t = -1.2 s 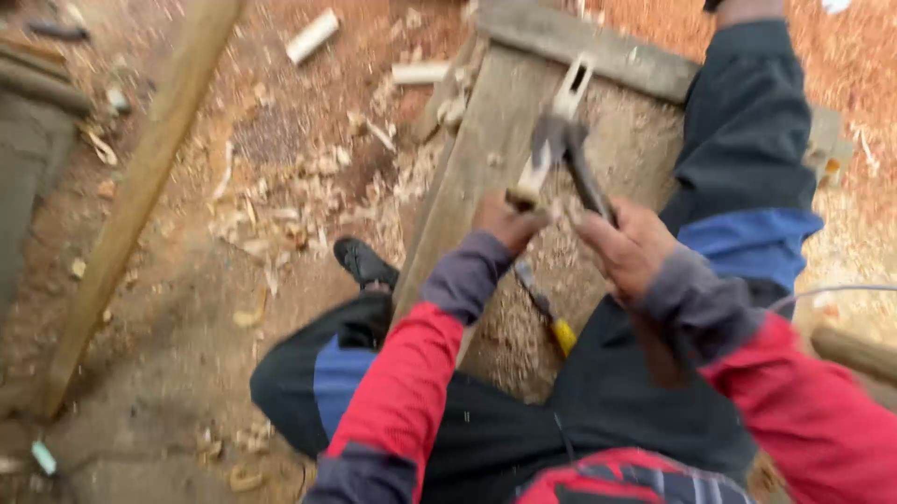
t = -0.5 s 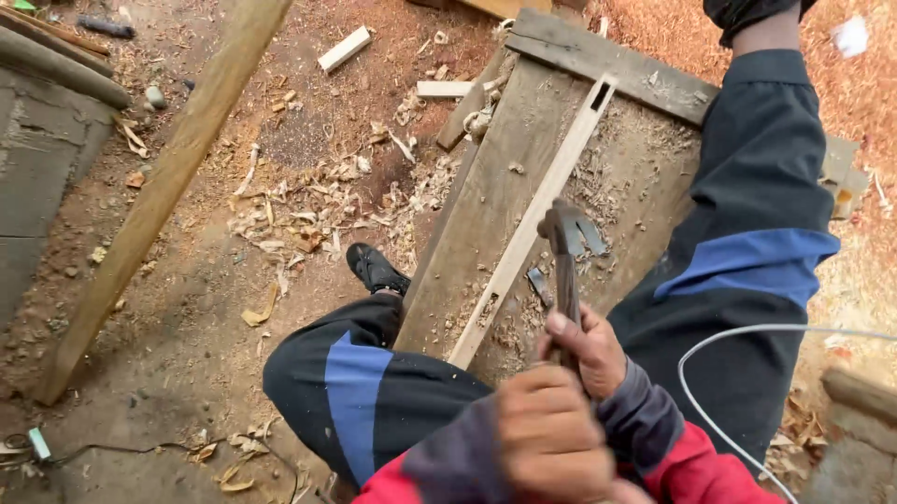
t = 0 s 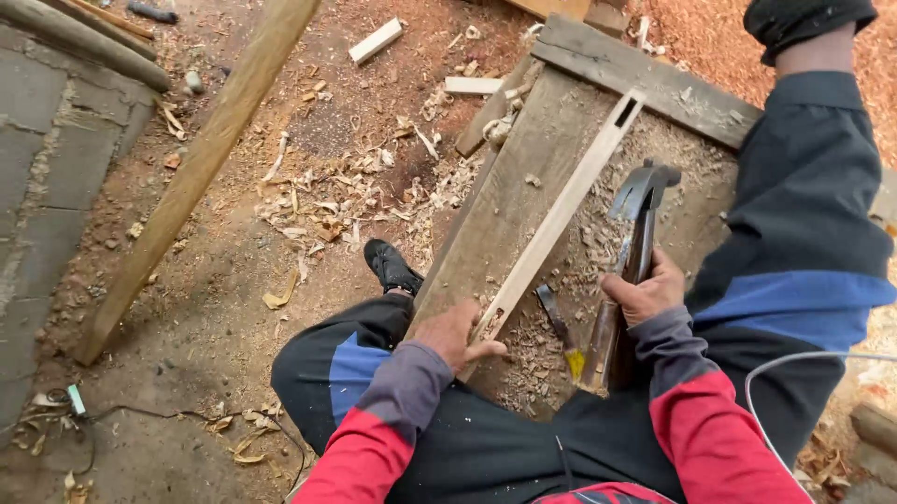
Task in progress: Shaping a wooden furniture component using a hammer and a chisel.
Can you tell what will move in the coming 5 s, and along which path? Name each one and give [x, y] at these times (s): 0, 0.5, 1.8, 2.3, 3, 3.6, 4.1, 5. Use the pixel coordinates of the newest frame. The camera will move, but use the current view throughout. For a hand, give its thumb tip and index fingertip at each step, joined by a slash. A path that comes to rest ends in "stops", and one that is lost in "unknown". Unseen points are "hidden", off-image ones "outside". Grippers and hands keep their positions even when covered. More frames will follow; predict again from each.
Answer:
claw hammer with dark wooden handle: [639, 252] [622, 245] [746, 283] [655, 358] [616, 357] [602, 361] [585, 357] [510, 390]
yellow-handled chisel: [561, 330] [561, 330] [588, 365] [399, 354] [414, 331] [432, 323] [436, 348] hidden
brown wooden-handled chisel: [605, 319] [587, 316] [590, 301] stops
left hand: [502, 353]/[471, 315] [476, 293]/[472, 309] [599, 362]/[605, 348] [465, 345]/[437, 342] [473, 317]/[457, 327] [490, 306]/[472, 322] [488, 329]/[478, 342] [514, 342]/[514, 333]
right hand: [604, 275]/[621, 259] [593, 268]/[608, 255] [677, 313]/[701, 291] [611, 390]/[616, 359] [590, 385]/[591, 362] [578, 382]/[582, 364] [567, 388]/[569, 366] [536, 446]/[505, 393]

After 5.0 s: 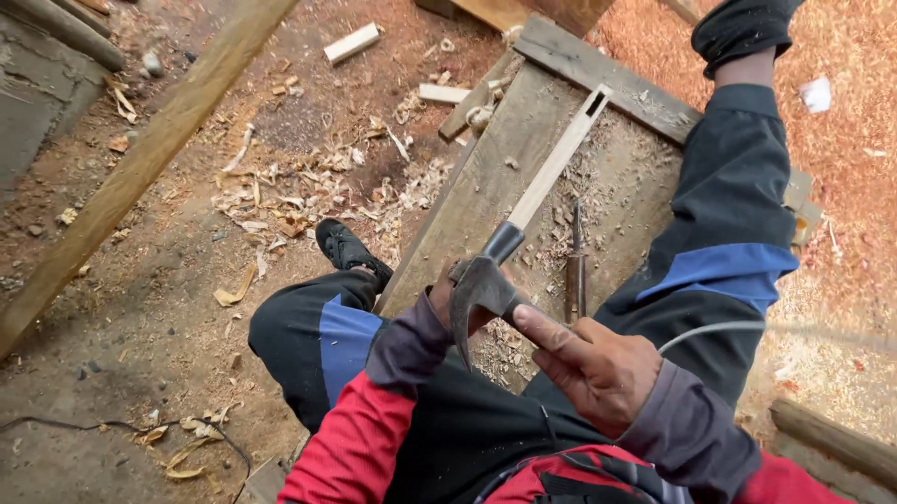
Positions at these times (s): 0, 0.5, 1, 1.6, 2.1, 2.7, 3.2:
claw hammer with dark wooden handle: [521, 311] [520, 311] [518, 339] [542, 282] [540, 281] [557, 275] [565, 325]
yellow-handled chisel: hidden hidden [475, 341] [487, 237] [452, 260] [473, 280] hidden
left hand: [512, 294]/[512, 287] [523, 297]/[514, 292] [515, 339]/[509, 318] [522, 240]/[526, 237] [487, 255]/[481, 274] [514, 277]/[520, 270] [515, 278]/[520, 279]
right hand: [544, 363]/[519, 310] [545, 368]/[526, 311] [535, 391]/[526, 331] [561, 336]/[558, 276] [558, 336]/[556, 277] [578, 333]/[570, 264] [567, 365]/[562, 304]

